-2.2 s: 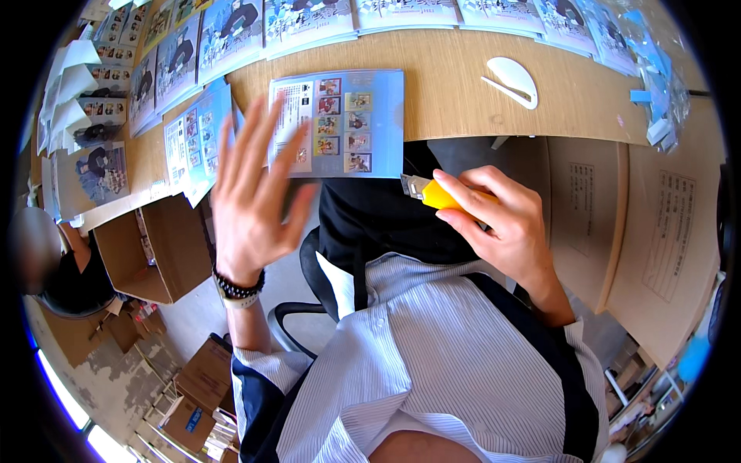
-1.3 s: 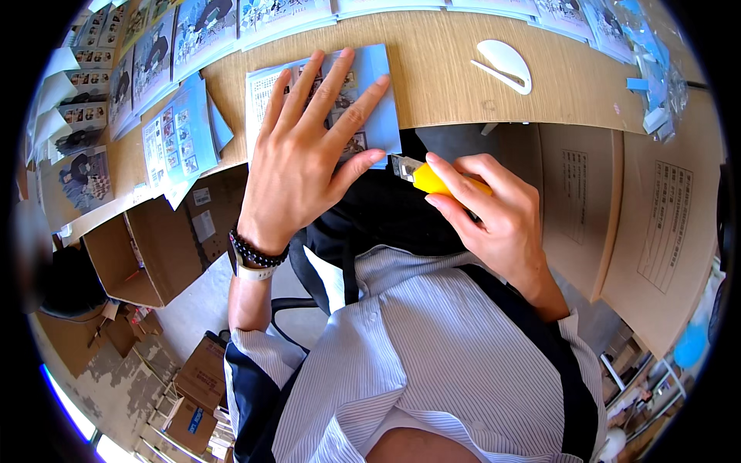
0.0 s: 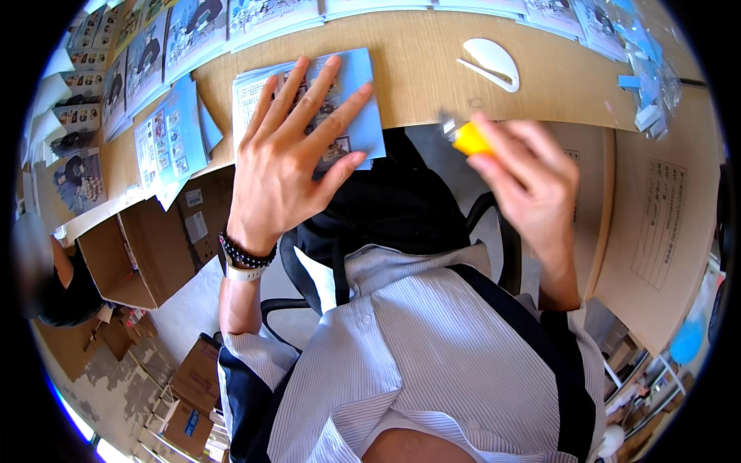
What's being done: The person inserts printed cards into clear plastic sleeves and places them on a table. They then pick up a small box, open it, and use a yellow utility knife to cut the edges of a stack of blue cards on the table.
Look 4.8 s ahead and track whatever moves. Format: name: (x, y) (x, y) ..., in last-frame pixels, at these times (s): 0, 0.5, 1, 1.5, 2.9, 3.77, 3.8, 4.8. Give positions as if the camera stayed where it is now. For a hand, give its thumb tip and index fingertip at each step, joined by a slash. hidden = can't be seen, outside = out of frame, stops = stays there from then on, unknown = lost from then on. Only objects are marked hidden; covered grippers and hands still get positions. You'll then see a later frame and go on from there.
yellow utility knife: (475, 141) (432, 173) (427, 175) (424, 171) (434, 186) (429, 120) (429, 118) (475, 106)
left hand: (369, 158)/(367, 94) (363, 176)/(355, 88) (362, 180)/(351, 93) unknown
right hand: (471, 159)/(475, 113) (429, 191)/(424, 152) (424, 193)/(419, 155) (419, 190)/(412, 150) (430, 204)/(426, 165) (425, 139)/(426, 105) (424, 137)/(425, 103) (472, 119)/(470, 79)

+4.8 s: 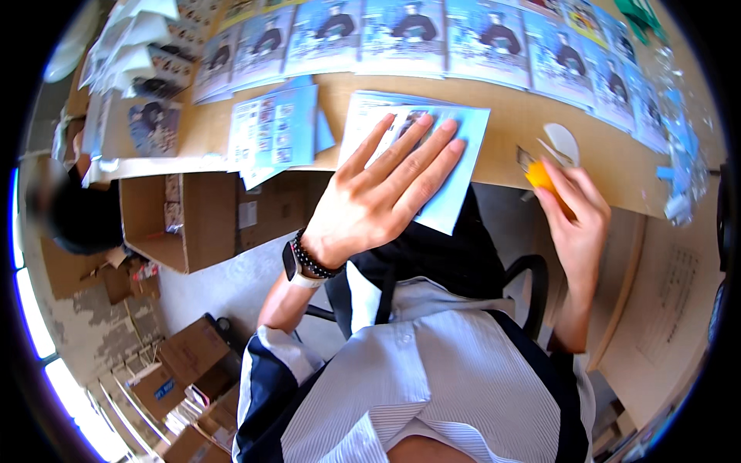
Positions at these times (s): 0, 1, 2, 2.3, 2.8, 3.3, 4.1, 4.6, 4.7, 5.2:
yellow utility knife: (542, 178) (479, 227) (481, 223) (558, 180) (486, 222) (487, 222) (487, 217) (488, 213) (520, 171) (491, 233)
stack of blue printed cards: (412, 155) (407, 141) (408, 141) (407, 143) (407, 143) (408, 142) (407, 142) (408, 140) (408, 147) (410, 149)
left hand: (421, 183)/(450, 139) (437, 204)/(465, 156) (435, 203)/(463, 157) (433, 206)/(460, 162) unknown
right hand: (537, 188)/(544, 156) (470, 241)/(479, 208) (471, 238)/(483, 203) (538, 197)/(558, 166) (480, 239)/(485, 205) (478, 238)/(487, 205) (480, 232)/(486, 199) (479, 226)/(486, 196) (514, 192)/(527, 163) (484, 245)/(489, 213)

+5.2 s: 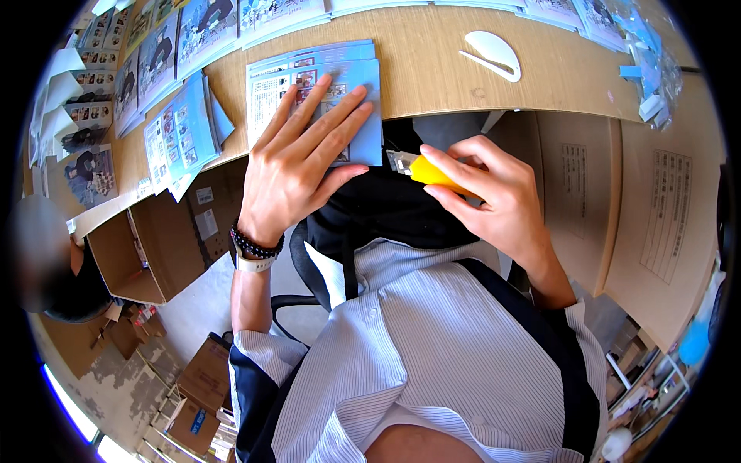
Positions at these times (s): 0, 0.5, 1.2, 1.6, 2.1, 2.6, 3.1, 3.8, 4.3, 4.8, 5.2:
yellow utility knife: (433, 172) (425, 163) (422, 135) (417, 128) (451, 134) (451, 144) (433, 143) stops
right hand: (431, 188)/(424, 150) (423, 180)/(415, 142) (421, 155)/(416, 119) (418, 148)/(410, 113) (454, 156)/(452, 103) (460, 167)/(451, 117) (448, 165)/(422, 122) (445, 161)/(424, 121) (442, 159)/(425, 120) (444, 159)/(424, 118) (444, 164)/(425, 124)

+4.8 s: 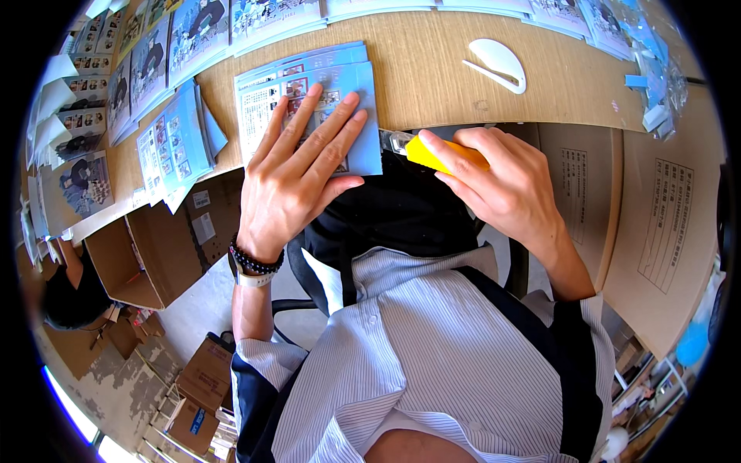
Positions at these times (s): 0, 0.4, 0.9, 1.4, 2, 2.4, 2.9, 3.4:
yellow utility knife: (432, 154) (435, 159) (434, 159) (427, 145) (453, 96) (438, 153) (434, 146) (430, 138)
right hand: (444, 171)/(424, 132) (444, 176)/(425, 138) (444, 178)/(423, 140) (445, 164)/(414, 127) (460, 127)/(459, 77) (448, 169)/(425, 132) unknown

